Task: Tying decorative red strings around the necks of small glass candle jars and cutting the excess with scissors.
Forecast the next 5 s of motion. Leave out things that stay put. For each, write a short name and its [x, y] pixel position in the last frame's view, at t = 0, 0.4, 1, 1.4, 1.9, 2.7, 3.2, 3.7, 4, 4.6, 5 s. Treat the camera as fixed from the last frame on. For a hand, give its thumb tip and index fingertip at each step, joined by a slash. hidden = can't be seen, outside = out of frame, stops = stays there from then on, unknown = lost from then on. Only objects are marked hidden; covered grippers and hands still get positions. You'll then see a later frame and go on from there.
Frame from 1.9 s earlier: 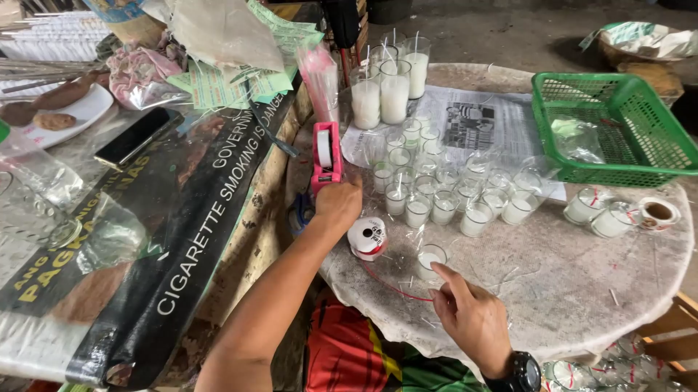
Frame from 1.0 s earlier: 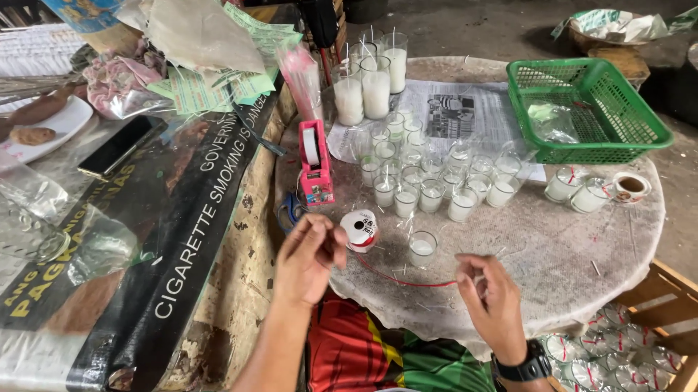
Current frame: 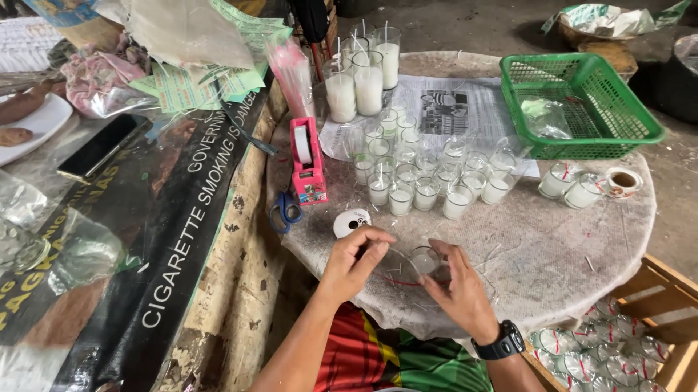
thin clear string: [399, 254] hidden hidden hidden [369, 272] [373, 273] [378, 277] [383, 276] [391, 275] [404, 270] [400, 272]
left hand: [384, 244]/[393, 241] [402, 243]/[408, 238] [393, 249]/[401, 247] [375, 252]/[383, 248] [412, 271]/[415, 252] [416, 264]/[410, 268] [419, 265]/[415, 268] [417, 268]/[415, 268] [420, 265]/[416, 269] [413, 269]/[410, 266] [412, 271]/[415, 267]
right hand: [422, 277]/[434, 242] [411, 279]/[423, 244] [411, 284]/[416, 249] [413, 287]/[416, 248] [421, 269]/[418, 250] [442, 270]/[432, 257] [437, 280]/[432, 275] [429, 268]/[424, 259] [429, 269]/[426, 257] [427, 268]/[425, 263] [426, 273]/[424, 265]

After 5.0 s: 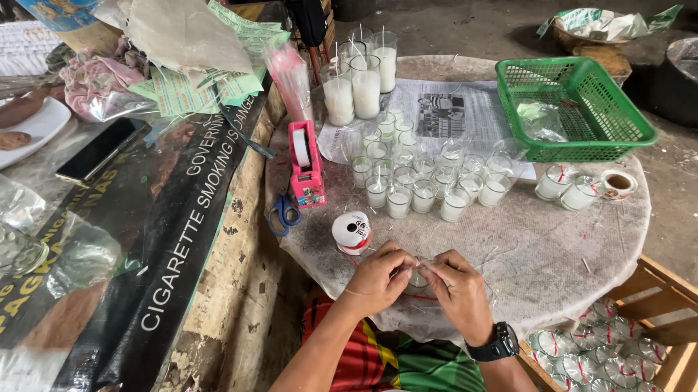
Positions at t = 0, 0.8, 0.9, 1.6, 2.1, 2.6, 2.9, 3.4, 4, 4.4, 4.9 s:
small glass candle jar in clear plastic wrap: [419, 277] [414, 276] [414, 275] [419, 281] [413, 333] [450, 324] [466, 307] [429, 316] [433, 279] [432, 263] [435, 264]
thin clear string: [398, 272] [390, 270] [389, 271] [398, 262] hidden hidden hidden hidden [432, 259] [456, 275] [460, 272]
left hand: [410, 271]/[413, 267] [411, 267]/[405, 266] [410, 267]/[407, 266] [382, 244]/[385, 249] [403, 289]/[404, 290] [415, 306]/[411, 301] [364, 243]/[356, 254] [445, 280]/[433, 282] [411, 256]/[407, 269] [446, 330]/[443, 340] [414, 275]/[415, 286]
right hand: [424, 273]/[422, 265] [419, 276]/[413, 259] [419, 275]/[414, 260] [430, 272]/[419, 266] [411, 326]/[409, 320] [464, 309]/[449, 304] [478, 297]/[463, 290] [433, 303]/[433, 294] [462, 259]/[447, 264] [471, 248]/[457, 253] [455, 258]/[452, 256]

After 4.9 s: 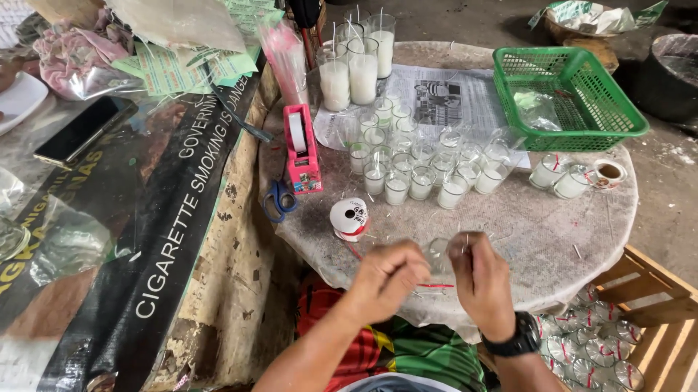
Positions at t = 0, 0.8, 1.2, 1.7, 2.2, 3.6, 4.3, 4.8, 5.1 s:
small glass candle jar in clear plastic wrap: [441, 256] [459, 228] [454, 233] [434, 232] [440, 232] [433, 251] [425, 255] stops
thin clear string: [466, 263] [470, 259] [468, 259] [447, 260] [457, 257] [425, 251] hidden hidden hidden
left hand: [425, 267]/[424, 277] [446, 271]/[451, 279] [452, 273]/[453, 262] [427, 274]/[429, 283] [443, 282]/[440, 289] [411, 254]/[411, 260] [419, 273]/[418, 280] [421, 275]/[420, 281] [420, 282]/[419, 286]
right hand: [461, 249]/[457, 248] [500, 236]/[507, 240] [497, 236]/[499, 238] [471, 228]/[471, 234] [479, 233]/[473, 238] [449, 247]/[452, 247] [430, 243]/[429, 242] [430, 247]/[436, 246] [433, 246]/[431, 243]

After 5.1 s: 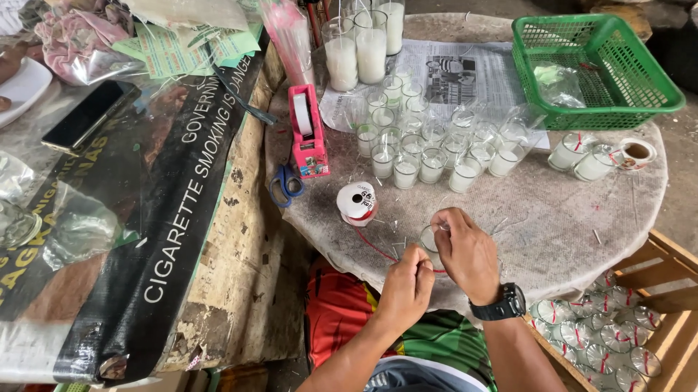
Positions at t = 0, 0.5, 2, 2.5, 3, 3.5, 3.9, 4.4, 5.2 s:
small glass candle jar in clear plastic wrap: [431, 238] [433, 242] [432, 236] [434, 243] [440, 247] [441, 252] [439, 248] stops
left hand: [427, 265]/[425, 269] [430, 267]/[428, 273] outside [433, 237]/[429, 223] [437, 228]/[436, 231] [439, 248]/[439, 244] [437, 229]/[435, 232] [439, 227]/[436, 227] [434, 233]/[427, 240]
right hand: [441, 229]/[439, 225] [447, 247]/[429, 243] [439, 233]/[433, 236] [445, 233]/[436, 232] [441, 237]/[440, 236] [441, 232]/[438, 235] [441, 234]/[437, 235] [446, 237]/[443, 235] [439, 244]/[442, 240]

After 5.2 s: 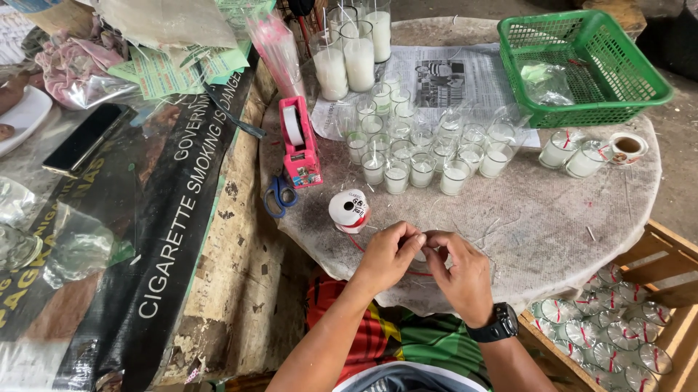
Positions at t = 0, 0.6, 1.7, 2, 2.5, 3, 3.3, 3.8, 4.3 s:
left hand: [422, 238]/[416, 245] [421, 241]/[407, 244] [396, 221]/[390, 219] [425, 225]/[422, 235] [430, 230]/[422, 236] [431, 257]/[436, 256] [428, 234]/[425, 234] [426, 234]/[425, 233] [422, 240]/[417, 247]
right hand: [428, 248]/[430, 244] [459, 254]/[452, 261] [478, 268]/[471, 259] [444, 268]/[429, 262] [428, 258]/[428, 261] [430, 239]/[431, 240] [439, 243]/[436, 240] stops

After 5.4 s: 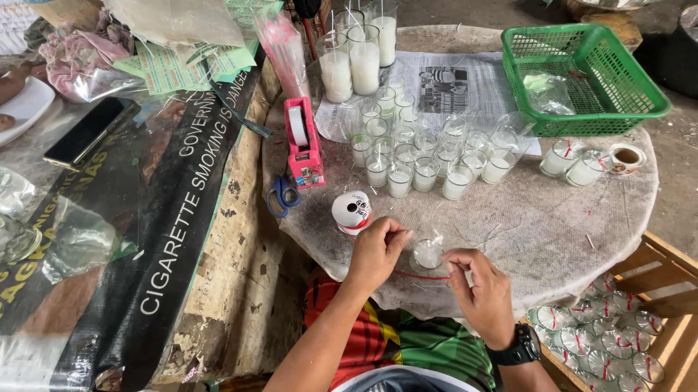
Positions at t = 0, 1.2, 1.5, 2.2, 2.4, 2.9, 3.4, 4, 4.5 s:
blue-handled scissors: [284, 192] [284, 192] [284, 192] [275, 213] [282, 233] [317, 255] [356, 280] [366, 319] [393, 328]
left hand: [411, 233]/[398, 239] [395, 226]/[377, 233] [285, 191]/[281, 189] [283, 234]/[281, 222] [292, 257]/[293, 244] [341, 295]/[324, 279] [363, 324]/[371, 289] [365, 352]/[369, 330] [385, 363]/[388, 350]
right hand: [451, 265]/[448, 258] [469, 268]/[463, 270] [465, 281]/[463, 263] [445, 268]/[432, 252] [439, 269]/[427, 247] [419, 255]/[415, 253] [433, 258]/[413, 246] [431, 265]/[438, 258] [452, 275]/[455, 270]

